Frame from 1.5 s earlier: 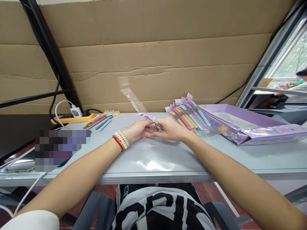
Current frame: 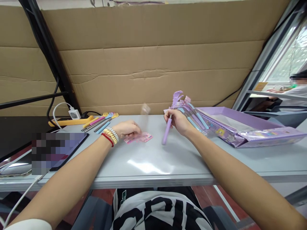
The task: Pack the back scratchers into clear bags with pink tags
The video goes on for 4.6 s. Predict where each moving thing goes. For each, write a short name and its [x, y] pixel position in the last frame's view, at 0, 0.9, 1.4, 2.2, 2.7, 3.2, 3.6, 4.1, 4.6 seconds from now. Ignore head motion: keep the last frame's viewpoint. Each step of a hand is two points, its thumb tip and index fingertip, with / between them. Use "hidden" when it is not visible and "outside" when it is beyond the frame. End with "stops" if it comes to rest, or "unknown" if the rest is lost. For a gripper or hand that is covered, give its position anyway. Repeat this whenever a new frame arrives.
purple telescopic back scratcher: [170, 119] [155, 112] [171, 105] [154, 116] [161, 103] [159, 107] [151, 110] [150, 119] [156, 107]
left hand: [141, 135]/[138, 136] [143, 116]/[145, 115] [111, 109]/[113, 108] [150, 119]/[147, 117] [113, 111]/[110, 113] [102, 112]/[100, 112] [122, 113]/[120, 113] [148, 122]/[143, 122] [121, 114]/[117, 117]
right hand: [165, 111]/[168, 120] [175, 100]/[176, 108] [238, 100]/[244, 102] [162, 108]/[162, 116] [217, 95]/[219, 99] unknown

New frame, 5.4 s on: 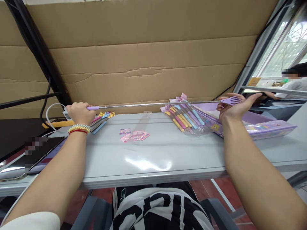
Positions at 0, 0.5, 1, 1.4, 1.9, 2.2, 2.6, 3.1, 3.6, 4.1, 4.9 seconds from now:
purple telescopic back scratcher: [158, 103] [151, 106] [150, 114] [163, 118] [168, 113] [167, 115] [166, 117] [156, 124] [159, 123] [155, 120] [141, 117]
clear plastic bag: [142, 122] [142, 122] [142, 122] [142, 122] [142, 122] [143, 122] [139, 103] [118, 88] [113, 98] [119, 96] [111, 96]
left hand: [93, 106]/[90, 109] [119, 112]/[117, 112] [139, 122]/[137, 122] [148, 122]/[148, 124] [143, 135]/[129, 136] [138, 138]/[128, 136] [137, 118]/[133, 117] [135, 108]/[135, 112] [136, 109]/[137, 112] [144, 112]/[145, 116] [138, 107]/[137, 110]
right hand: [260, 96]/[231, 96] [204, 90]/[186, 99] [159, 112]/[161, 106] [155, 121]/[153, 122] [165, 114]/[171, 119] [164, 117]/[170, 121] [162, 121]/[169, 124] [154, 126]/[163, 131] [156, 123]/[160, 129] [153, 123]/[153, 112] [151, 131]/[154, 134]

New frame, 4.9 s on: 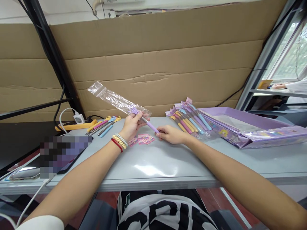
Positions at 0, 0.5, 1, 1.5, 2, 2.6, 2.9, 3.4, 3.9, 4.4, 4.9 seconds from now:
purple telescopic back scratcher: [146, 121] [140, 118] [144, 114] [139, 114] [138, 115] [144, 118] [144, 117] [145, 118] [147, 114] [147, 113] [140, 116]
clear plastic bag: [119, 102] [128, 108] [139, 106] [138, 110] [137, 112] [145, 116] [145, 114] [145, 113] [146, 110] [145, 106] [139, 111]
left hand: [144, 112]/[143, 114] [146, 114]/[146, 118] [159, 132]/[157, 133] [153, 124]/[149, 122] [152, 123]/[149, 123] [152, 123]/[148, 123] [152, 123]/[149, 121] [155, 125]/[149, 121] [157, 131]/[154, 122] [154, 120]/[152, 122] [147, 119]/[144, 118]
right hand: [156, 135]/[160, 139] [155, 135]/[158, 123] [153, 140]/[155, 128] [155, 133]/[157, 131] [155, 134]/[154, 129] [158, 134]/[156, 136] [153, 137]/[154, 138] [154, 135]/[158, 127] [154, 136]/[151, 123] [155, 136]/[149, 124] [154, 143]/[151, 132]

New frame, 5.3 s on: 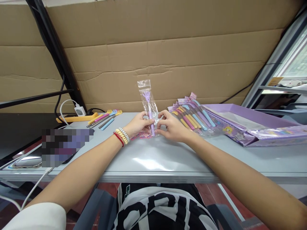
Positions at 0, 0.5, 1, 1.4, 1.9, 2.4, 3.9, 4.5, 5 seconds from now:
purple telescopic back scratcher: [150, 114] [150, 109] [121, 95] [120, 96] [128, 102] [129, 103] [128, 104] [144, 103] [153, 119]
clear plastic bag: [149, 107] [147, 101] [119, 88] [118, 89] [126, 97] [128, 98] [127, 98] [147, 96] [154, 121]
pink tag: hidden hidden [132, 129] [132, 129] [132, 129] [132, 129] [139, 130] [156, 110] [181, 106]
left hand: [157, 120]/[154, 117] [160, 124]/[154, 112] [134, 113]/[129, 104] [131, 115]/[126, 107] [136, 121]/[130, 112] [135, 121]/[131, 112] [133, 121]/[130, 113] [140, 120]/[141, 117] [141, 126]/[143, 125]
right hand: [156, 131]/[158, 130] [156, 123]/[163, 124] [156, 126]/[156, 122] [140, 127]/[140, 128] [139, 128]/[139, 130] [138, 128]/[139, 131] [137, 131]/[141, 130] [153, 113]/[155, 116] [182, 109]/[183, 110]

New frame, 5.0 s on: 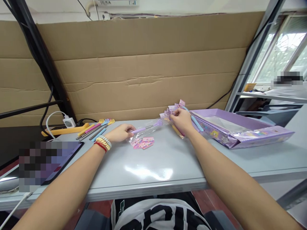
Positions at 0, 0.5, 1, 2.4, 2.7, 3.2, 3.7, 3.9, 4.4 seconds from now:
right hand: [172, 117]/[173, 117] [166, 121]/[169, 122] [171, 120]/[175, 120] [170, 117]/[175, 111] [169, 114]/[171, 113] [170, 114]/[170, 114] [169, 112]/[171, 111] [170, 112]/[171, 109] [171, 114]/[170, 116]

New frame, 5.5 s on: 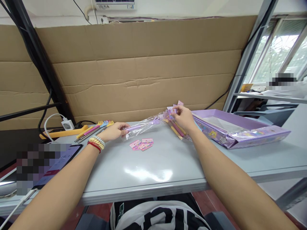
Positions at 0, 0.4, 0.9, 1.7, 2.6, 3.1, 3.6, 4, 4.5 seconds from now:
purple telescopic back scratcher: [143, 125] [143, 125] [143, 125] [143, 125] [143, 124] [143, 125] [143, 125] [145, 127] [140, 117]
clear plastic bag: [145, 126] [145, 126] [145, 126] [145, 126] [145, 126] [145, 126] [145, 126] [146, 129] [140, 117]
pink tag: [171, 113] [170, 115] [170, 117] [170, 116] [167, 118] [167, 118] [165, 117] [166, 116] [143, 96]
left hand: [131, 133]/[131, 131] [131, 133]/[131, 132] [130, 132]/[130, 131] [130, 132]/[130, 131] [131, 132]/[131, 131] [131, 132]/[131, 131] [132, 131]/[131, 131] [132, 139]/[133, 137] [140, 133]/[138, 131]
right hand: [173, 113]/[171, 111] [169, 116]/[172, 112] [170, 119]/[172, 112] [168, 115]/[170, 112] [167, 120]/[169, 117] [166, 120]/[171, 117] [169, 107]/[167, 116] [162, 117]/[168, 120] [157, 115]/[163, 113]

